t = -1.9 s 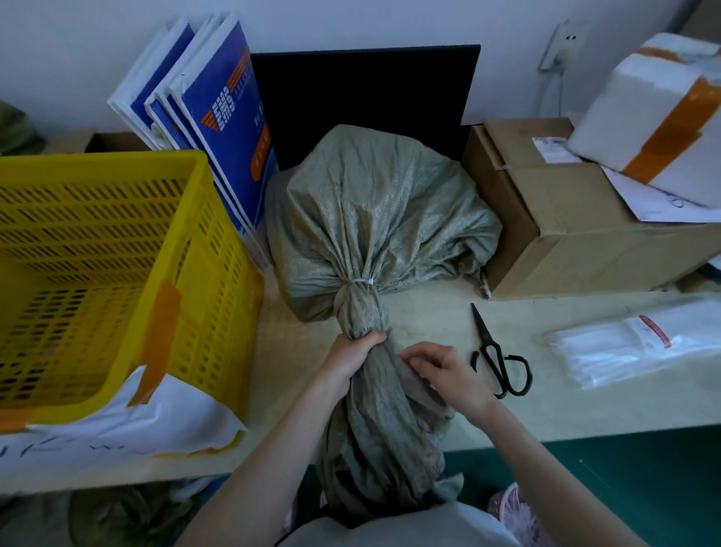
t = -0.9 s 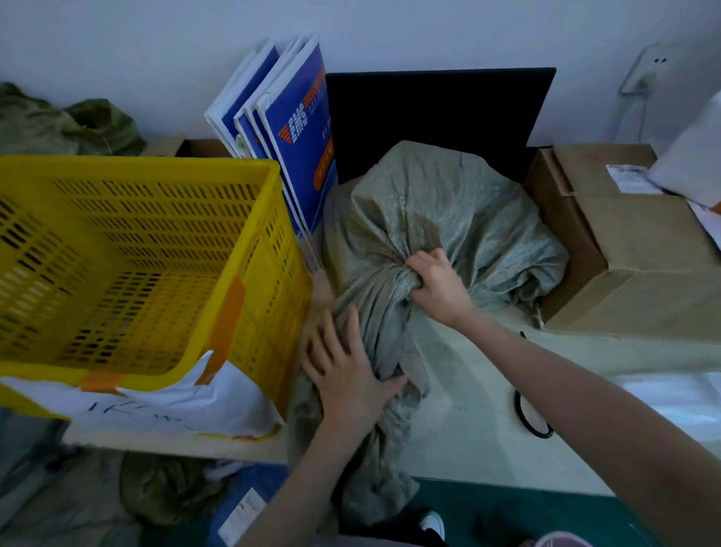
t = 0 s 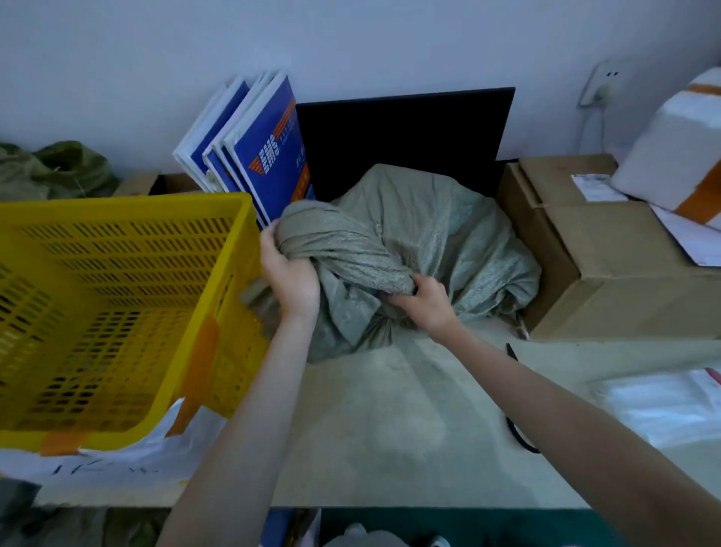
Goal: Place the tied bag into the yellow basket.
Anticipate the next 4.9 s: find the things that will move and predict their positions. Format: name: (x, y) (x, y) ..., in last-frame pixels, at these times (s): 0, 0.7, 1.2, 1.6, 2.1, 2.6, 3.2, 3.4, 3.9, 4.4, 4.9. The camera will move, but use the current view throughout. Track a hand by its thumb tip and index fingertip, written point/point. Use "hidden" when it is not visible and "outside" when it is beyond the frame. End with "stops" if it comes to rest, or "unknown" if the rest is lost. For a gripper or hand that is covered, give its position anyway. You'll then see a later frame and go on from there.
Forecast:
tied gray-green woven sack: (400, 259) (408, 258) (411, 255) (409, 257) (400, 255) (402, 259) (413, 251) (416, 221) (405, 52) outside outside
left hand: (296, 240)/(287, 222) (353, 314)/(343, 287) (353, 329)/(354, 290) (364, 304)/(354, 284) (344, 313)/(338, 275) (355, 307)/(344, 298) (335, 309)/(349, 286) (331, 289)/(341, 262) (281, 146)/(287, 123) outside (8, 17)/outside
right hand: (384, 295)/(389, 281) (410, 295)/(403, 294) (399, 304)/(401, 291) (458, 323)/(456, 277) (492, 276)/(484, 261) (502, 279)/(490, 271) (540, 287)/(521, 267) (550, 278)/(540, 255) (560, 177)/(561, 134) (566, 51)/outside outside

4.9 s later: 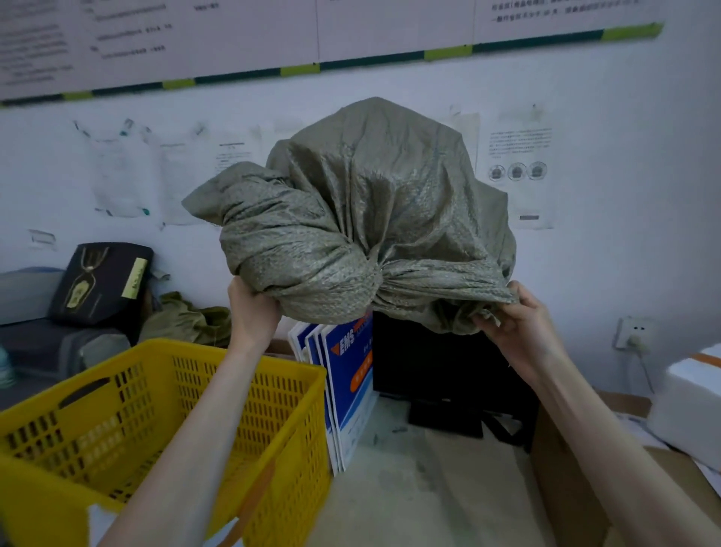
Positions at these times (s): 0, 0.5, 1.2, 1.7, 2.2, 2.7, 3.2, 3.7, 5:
tied gray-green woven sack: (366, 220) (193, 231) (48, 342) (28, 369) (14, 360) (75, 384) (103, 388) (121, 388) (129, 363)
left hand: (266, 289)/(264, 281) (123, 298)/(92, 281) outside outside outside outside/(7, 359) (14, 365)/(44, 349) (37, 359)/(65, 337) (70, 309)/(76, 311)
right hand: (488, 307)/(501, 299) (323, 307)/(312, 299) (148, 398)/(132, 373) (134, 429)/(80, 424) (149, 373)/(134, 353) (187, 370)/(168, 370) (215, 393)/(200, 377) (222, 401)/(208, 398) (234, 338)/(216, 356)

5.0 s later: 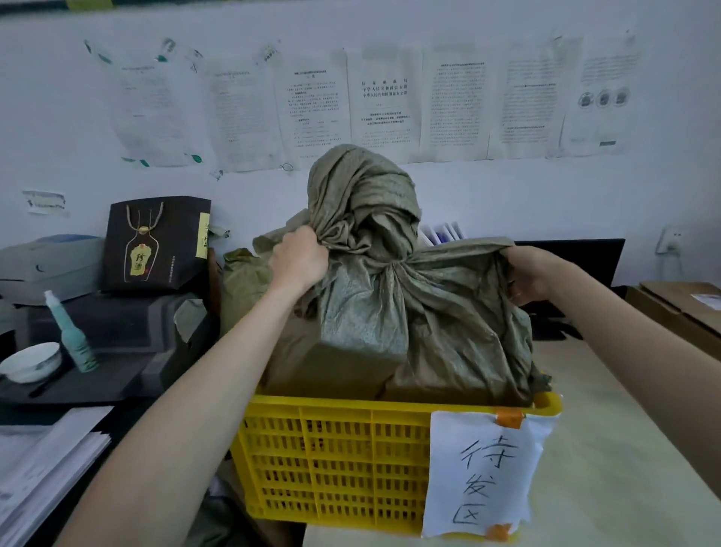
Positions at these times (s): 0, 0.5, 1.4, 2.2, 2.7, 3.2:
tied gray-green woven sack: (389, 293) (357, 340) (385, 327) (394, 349) (390, 349) (384, 344)
left hand: (313, 246)/(310, 250) (278, 332)/(266, 326) (386, 237)/(379, 203) (438, 365)/(435, 343) (415, 392)/(432, 373) (415, 368)/(431, 378)
right hand: (493, 255)/(481, 273) (427, 322)/(421, 324) (424, 269)/(429, 211) (475, 339)/(466, 341) (483, 366)/(481, 360) (489, 346)/(486, 351)

